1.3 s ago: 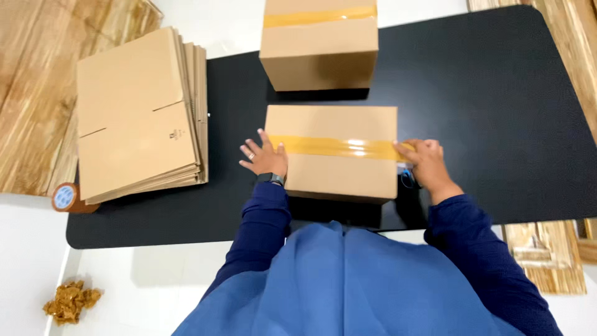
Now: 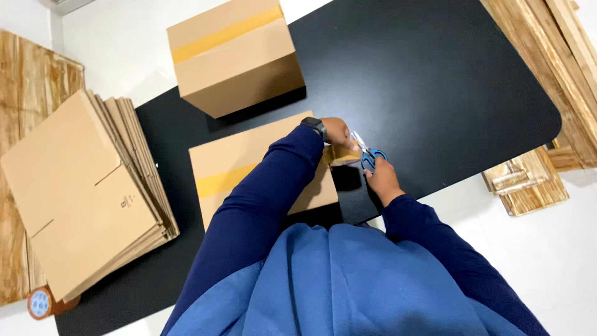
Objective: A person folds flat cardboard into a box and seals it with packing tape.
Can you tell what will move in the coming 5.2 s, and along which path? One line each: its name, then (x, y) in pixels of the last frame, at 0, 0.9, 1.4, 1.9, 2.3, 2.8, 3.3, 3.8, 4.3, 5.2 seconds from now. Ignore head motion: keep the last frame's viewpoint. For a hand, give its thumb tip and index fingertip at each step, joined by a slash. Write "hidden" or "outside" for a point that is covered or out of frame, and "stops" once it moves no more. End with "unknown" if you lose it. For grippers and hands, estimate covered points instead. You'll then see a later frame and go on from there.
roll of tan packing tape: (345, 153) (356, 132) (356, 131) (354, 132) (358, 130) (354, 117) (357, 115) (256, 127) (268, 161) (341, 139)
blue-handled scissors: (368, 154) (393, 173) (368, 168) (361, 162) (359, 159) (378, 156) stops
left hand: (355, 146)/(345, 147) (357, 134)/(355, 128) (360, 130)/(357, 126) (362, 134)/(356, 129) (361, 128)/(357, 122) (359, 118)/(355, 109) (361, 113)/(357, 104) (269, 133)/(255, 126) (287, 178)/(271, 163) (208, 234)/(205, 235)
right hand: (365, 171)/(375, 164) (401, 181)/(391, 173) (373, 171)/(368, 171) (364, 167)/(359, 166) (361, 163)/(357, 161) (383, 168)/(387, 159) (340, 144)/(338, 150) (332, 157)/(340, 149) (284, 164)/(283, 142) (334, 156)/(336, 144)

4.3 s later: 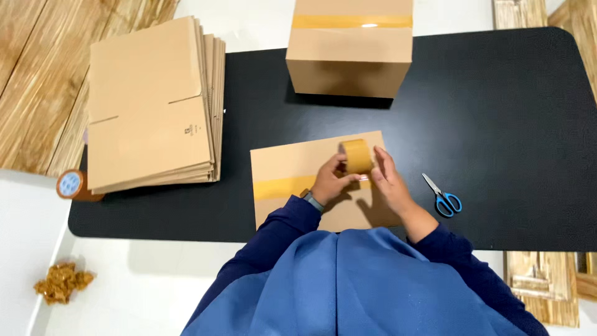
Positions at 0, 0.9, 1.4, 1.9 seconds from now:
taped cardboard box: (324, 187) (324, 187) (327, 181) outside
roll of tan packing tape: (355, 156) (410, 168) (408, 172) (408, 172)
left hand: (363, 180)/(353, 159) (259, 196)/(250, 196) (247, 212)/(259, 200) (233, 57)/(243, 34)
right hand: (375, 165)/(377, 146) (396, 180)/(402, 170) (390, 189)/(386, 171) (457, 49)/outside

